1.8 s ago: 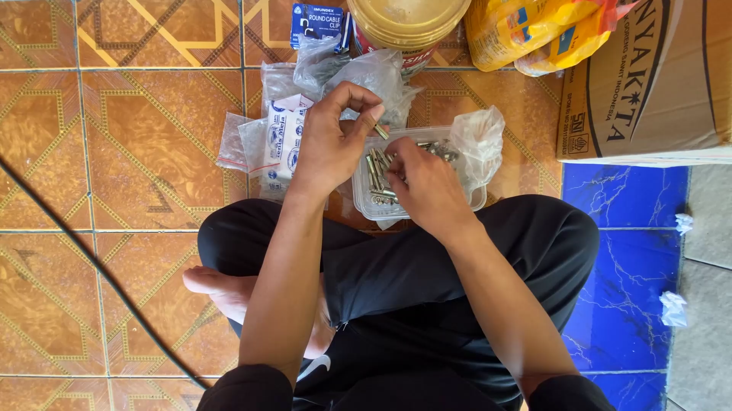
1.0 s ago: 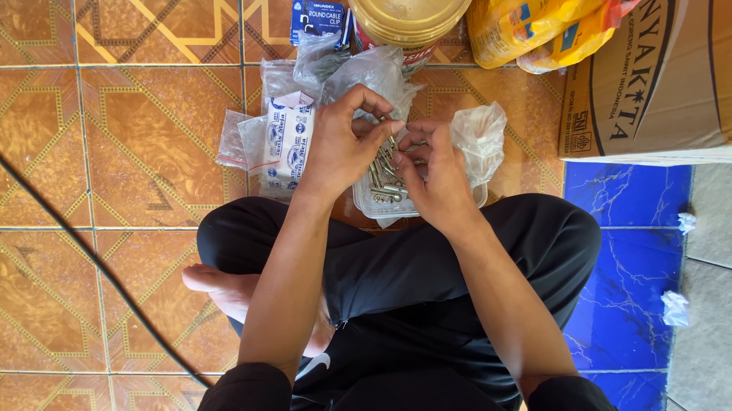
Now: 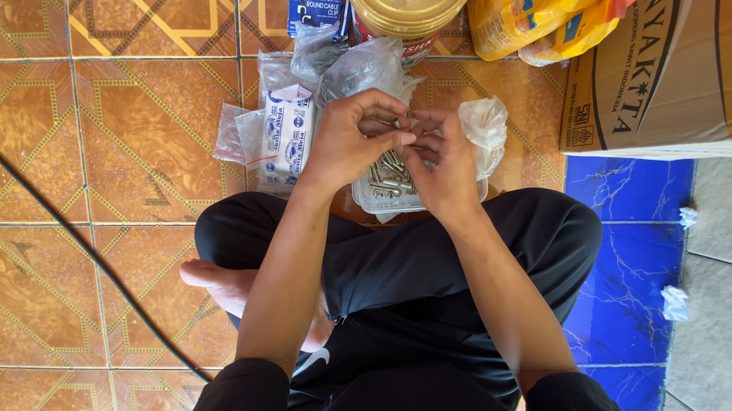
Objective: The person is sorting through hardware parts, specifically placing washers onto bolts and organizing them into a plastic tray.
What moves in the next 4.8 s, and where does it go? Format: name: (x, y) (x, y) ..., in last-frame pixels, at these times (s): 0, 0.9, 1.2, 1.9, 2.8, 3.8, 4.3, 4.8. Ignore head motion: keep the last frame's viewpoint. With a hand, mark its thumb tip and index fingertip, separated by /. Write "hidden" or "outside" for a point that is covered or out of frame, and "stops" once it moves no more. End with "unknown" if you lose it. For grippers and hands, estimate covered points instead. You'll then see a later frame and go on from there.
metal sleeve anchor bolt: (398, 123) (378, 113) (375, 113) (386, 115) (384, 115) (404, 137) (394, 120) (391, 117)
small metal washer: hidden hidden hidden hidden hidden (409, 136) (396, 118) (393, 116)
left hand: (410, 139)/(406, 110) (391, 126)/(389, 99) (389, 127)/(386, 97) (391, 133)/(387, 113) (390, 138)/(387, 117) (400, 153)/(400, 129) (391, 135)/(389, 115) (387, 135)/(385, 116)
right hand: (402, 145)/(420, 113) (385, 166)/(389, 160) (382, 174)/(385, 169) (388, 181)/(386, 176) (384, 184)/(386, 178) (413, 132)/(413, 127) (388, 156)/(395, 155) (396, 177)/(400, 165)

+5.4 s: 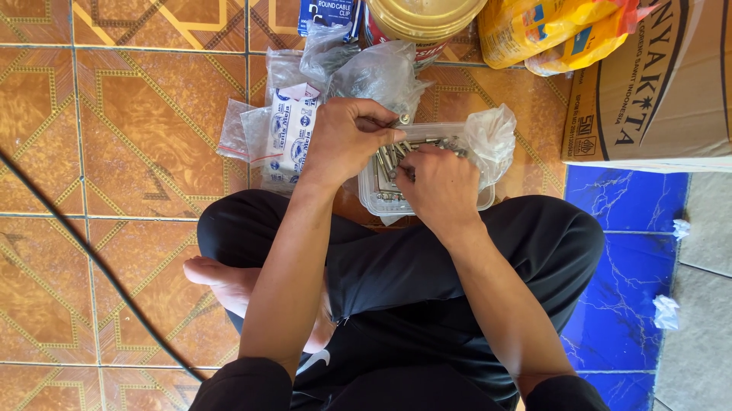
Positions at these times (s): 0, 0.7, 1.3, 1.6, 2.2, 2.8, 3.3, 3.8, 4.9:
small clear plastic bag: (491, 140) (502, 135) (501, 135) (502, 132) (501, 140) (494, 147) (507, 138) stops
metal sleeve anchor bolt: (403, 120) (415, 136) (425, 144) (427, 141) (407, 129) (414, 129) (417, 129) (421, 136) (430, 136)
small metal washer: (405, 119) (417, 136) (427, 144) (429, 141) (409, 128) (416, 127) (419, 128) (421, 137) hidden
left hand: (397, 139)/(396, 121) (407, 147)/(410, 127) (413, 153)/(419, 134) (419, 153)/(422, 137) (408, 142)/(405, 121) (413, 147)/(409, 126) (414, 147)/(412, 126) (408, 147)/(412, 129) (422, 149)/(421, 132)
right hand: (407, 170)/(406, 170) (421, 136)/(423, 127) (409, 144)/(433, 133) (418, 141)/(431, 128) (425, 164)/(422, 155) (436, 183)/(431, 179) (437, 140)/(430, 134) (425, 137)/(432, 123) (426, 139)/(447, 121)

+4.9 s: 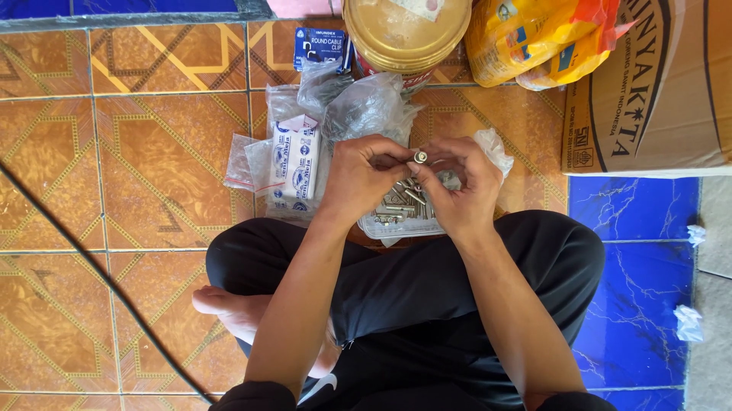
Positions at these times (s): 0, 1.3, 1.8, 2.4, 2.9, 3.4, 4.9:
small clear plastic bag: (493, 153) (491, 156) (498, 159) (499, 161) (497, 168) (457, 185) (455, 173)
metal sleeve anchor bolt: (419, 158) (421, 165) (419, 161) (420, 164) (521, 166) (461, 176) hidden
left hand: (413, 169)/(411, 153) (414, 174)/(415, 162) (410, 174)/(412, 159) (415, 175)/(417, 162) (432, 168)/(422, 152) (453, 171)/(444, 157) (441, 195)/(450, 153)
right hand: (413, 161)/(432, 143) (410, 165)/(418, 154) (417, 167)/(424, 139) (411, 171)/(420, 156) (509, 160)/(519, 154) (474, 150)/(472, 146) (454, 178)/(470, 171)

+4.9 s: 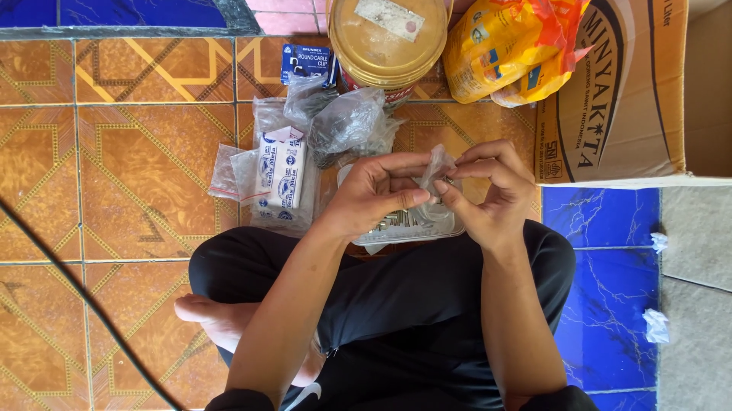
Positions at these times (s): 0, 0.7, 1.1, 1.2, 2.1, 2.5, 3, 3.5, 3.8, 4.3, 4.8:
small clear plastic bag: (435, 177) (435, 172) (430, 180) (430, 181) (461, 162) (455, 161) (436, 170) (450, 160) stops
metal sleeve anchor bolt: hidden hidden hidden hidden (396, 176) (381, 176) (367, 170) (379, 169) (384, 168) (374, 158) (375, 160)
left hand: (422, 198)/(430, 159) (396, 161)/(404, 146) (346, 184)/(342, 165) (345, 185)/(338, 165) (384, 174)/(389, 154) (386, 175)/(381, 156) (368, 158)/(360, 140) (380, 174)/(383, 159) (383, 179)/(386, 161) (365, 148)/(367, 133) (375, 160)/(375, 135)
right hand: (434, 181)/(448, 174) (352, 253)/(373, 242) (383, 204)/(386, 193) (387, 203)/(386, 186) (389, 180)/(404, 173) (374, 190)/(390, 184) (376, 192)/(381, 181) (379, 184)/(387, 172) (378, 187)/(394, 173) (384, 183)/(400, 156) (381, 187)/(397, 166)

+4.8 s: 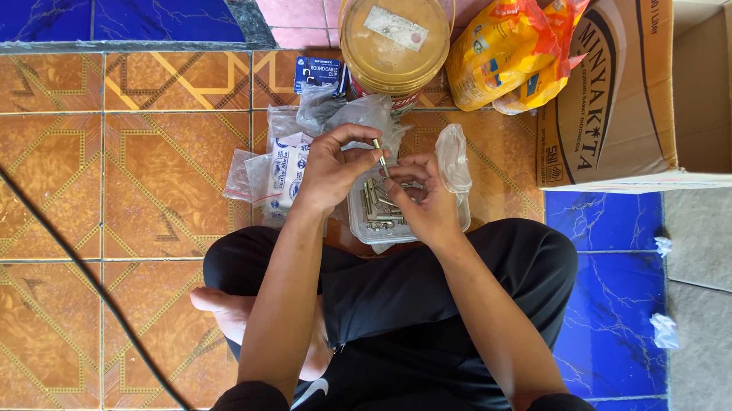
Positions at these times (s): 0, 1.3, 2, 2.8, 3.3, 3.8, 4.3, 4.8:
small clear plastic bag: (453, 159) (459, 156) (453, 152) (439, 153) (445, 147) (449, 143) (443, 154) (436, 159)
metal sleeve anchor bolt: (381, 158) (394, 175) (375, 153) (378, 155) (382, 158) (395, 164) (369, 149) (371, 151)
left hand: (381, 156)/(381, 133) (393, 187)/(393, 171) (387, 165)/(375, 152) (387, 165)/(376, 150) (385, 163)/(380, 150) (391, 168)/(389, 154) (379, 160)/(367, 148) (382, 160)/(370, 147)
right hand: (387, 183)/(402, 164) (388, 191)/(403, 176) (400, 180)/(399, 173) (383, 182)/(389, 182) (394, 169)/(393, 157) (396, 164)/(400, 158) (384, 183)/(386, 179) (385, 189)/(394, 182)

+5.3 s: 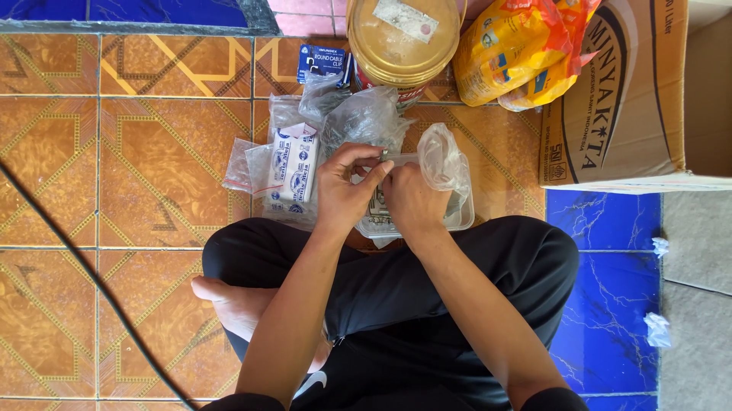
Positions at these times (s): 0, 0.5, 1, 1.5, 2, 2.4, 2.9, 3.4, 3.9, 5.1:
small clear plastic bag: (441, 158) (448, 158) (467, 159) (467, 158) (465, 162) (459, 162) (470, 157) (472, 156) (475, 154) (470, 161)
metal sleeve anchor bolt: (384, 153) (384, 153) (397, 168) (403, 169) (382, 153) (384, 151) (400, 166) (408, 177) (421, 185) (400, 169)
small metal washer: hidden hidden (408, 169) (407, 169) (383, 152) (385, 150) (401, 165) hidden hidden hidden
small metal nut: hidden hidden hidden hidden hidden hidden (411, 170) (417, 178) (423, 186) (400, 168)
left hand: (393, 165)/(382, 152) (392, 164)/(382, 151) (395, 172)/(397, 157) (399, 169)/(402, 161) (387, 160)/(379, 149) (389, 161)/(380, 149) (397, 168)/(398, 157) (403, 178)/(412, 172) (411, 180)/(417, 177) (401, 179)/(395, 170)
right hand: (394, 172)/(398, 190) (388, 176)/(395, 185) (414, 165)/(408, 174) (415, 165)/(413, 179) (402, 194)/(400, 184) (400, 197)/(396, 187) (407, 173)/(421, 160) (407, 180)/(418, 171) (405, 187)/(430, 185) (401, 175)/(403, 160)

